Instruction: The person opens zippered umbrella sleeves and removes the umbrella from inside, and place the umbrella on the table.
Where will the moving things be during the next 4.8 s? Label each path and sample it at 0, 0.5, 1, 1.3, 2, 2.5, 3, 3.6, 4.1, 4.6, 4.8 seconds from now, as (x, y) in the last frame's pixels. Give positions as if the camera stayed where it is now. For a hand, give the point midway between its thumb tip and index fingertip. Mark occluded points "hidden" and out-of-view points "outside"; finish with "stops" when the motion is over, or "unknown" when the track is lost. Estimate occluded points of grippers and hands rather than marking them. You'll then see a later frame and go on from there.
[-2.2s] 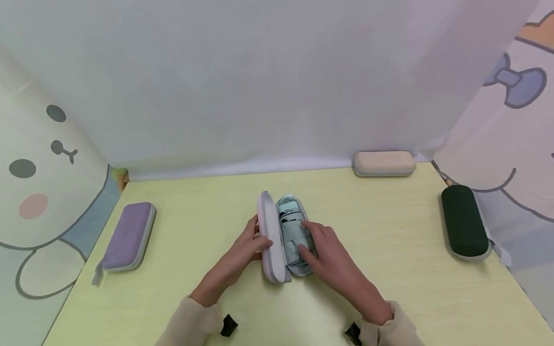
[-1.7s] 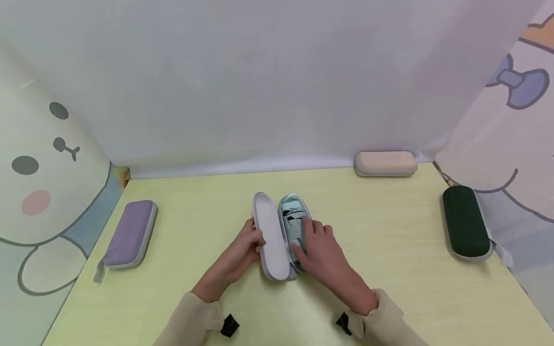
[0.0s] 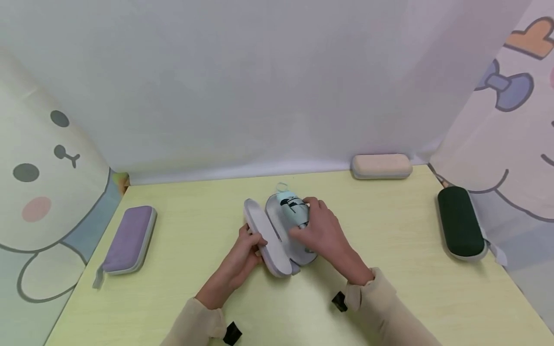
pale lavender zippered case: (278, 236) (269, 226) (261, 215) (259, 210) (259, 205) (257, 199) (259, 194) stops
light blue folded umbrella: (298, 219) (310, 199) (315, 199) stops
beige zippered case: (382, 166) (382, 166) (382, 166) (382, 166) (382, 166) (382, 166) (382, 165) (381, 166) (378, 166) (363, 185) (356, 197)
left hand: (258, 232) (249, 226) (242, 213) (241, 209) (242, 202) (242, 198) (246, 196) (242, 199) (236, 201) (267, 216) (280, 223)
right hand: (300, 216) (313, 195) (316, 193) (316, 195) (329, 185) (371, 171) (379, 167) (381, 166) (375, 170) (358, 190) (350, 202)

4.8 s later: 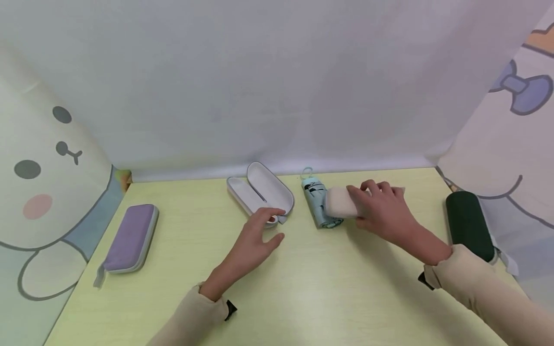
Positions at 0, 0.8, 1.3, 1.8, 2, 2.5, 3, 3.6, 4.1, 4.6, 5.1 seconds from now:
beige zippered case: (363, 202) (330, 250) (316, 270) (313, 270) (313, 270) (312, 270) (314, 271) (315, 273) (314, 273) (310, 267) (308, 265)
left hand: (284, 226) (304, 255) (291, 275) (286, 275) (285, 276) (284, 278) (286, 279) (304, 281) (304, 282) (302, 278) (300, 274)
right hand: (356, 206) (325, 254) (313, 272) (325, 257) (337, 253) (344, 253) (342, 254) (343, 256) (345, 259) (348, 256) (348, 255)

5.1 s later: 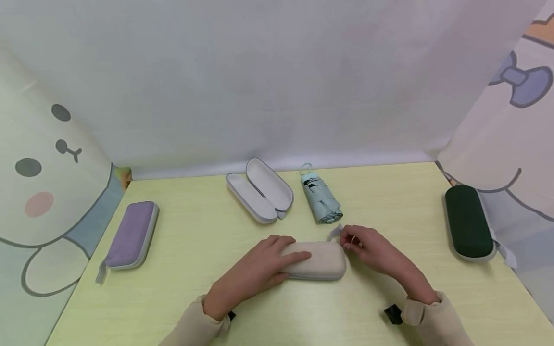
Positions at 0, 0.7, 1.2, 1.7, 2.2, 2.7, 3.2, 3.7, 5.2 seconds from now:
right hand: (347, 250) (349, 252) (350, 256) (352, 260) (352, 266) (353, 272) (353, 280) (348, 285) (333, 292)

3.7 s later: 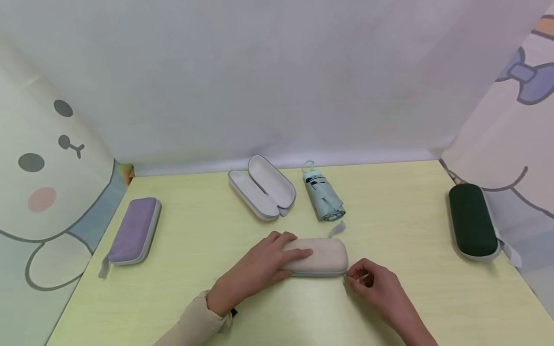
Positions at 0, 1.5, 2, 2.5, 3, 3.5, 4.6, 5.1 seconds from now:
right hand: (350, 283) (335, 290) (328, 290) (322, 291) (315, 291) (311, 290) stops

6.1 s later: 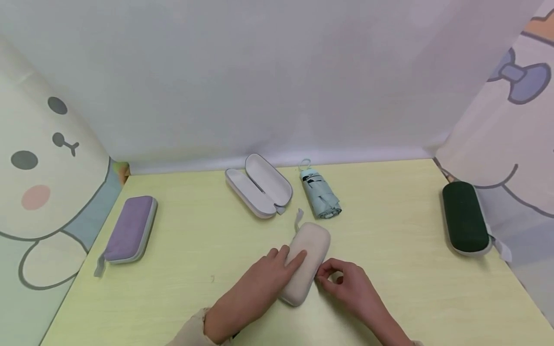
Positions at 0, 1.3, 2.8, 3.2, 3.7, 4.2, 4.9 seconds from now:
left hand: (294, 271) (310, 244) (295, 262) (295, 262) (295, 262) (295, 261) (288, 257)
right hand: (319, 283) (322, 282) (324, 256) (321, 252) (323, 251) (327, 251) (331, 249)

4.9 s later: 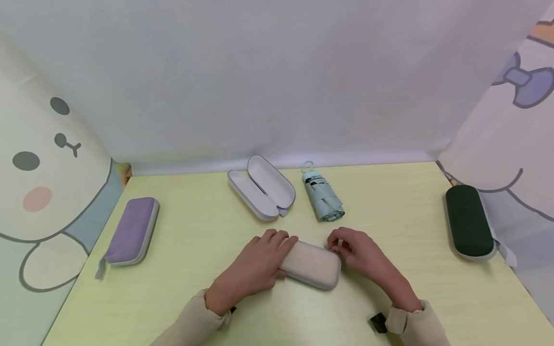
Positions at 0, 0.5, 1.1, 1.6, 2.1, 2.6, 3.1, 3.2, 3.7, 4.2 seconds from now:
right hand: (335, 252) (340, 250) (343, 253) (347, 261) (345, 273) (344, 282) (343, 286) (341, 288) (338, 292) (334, 290)

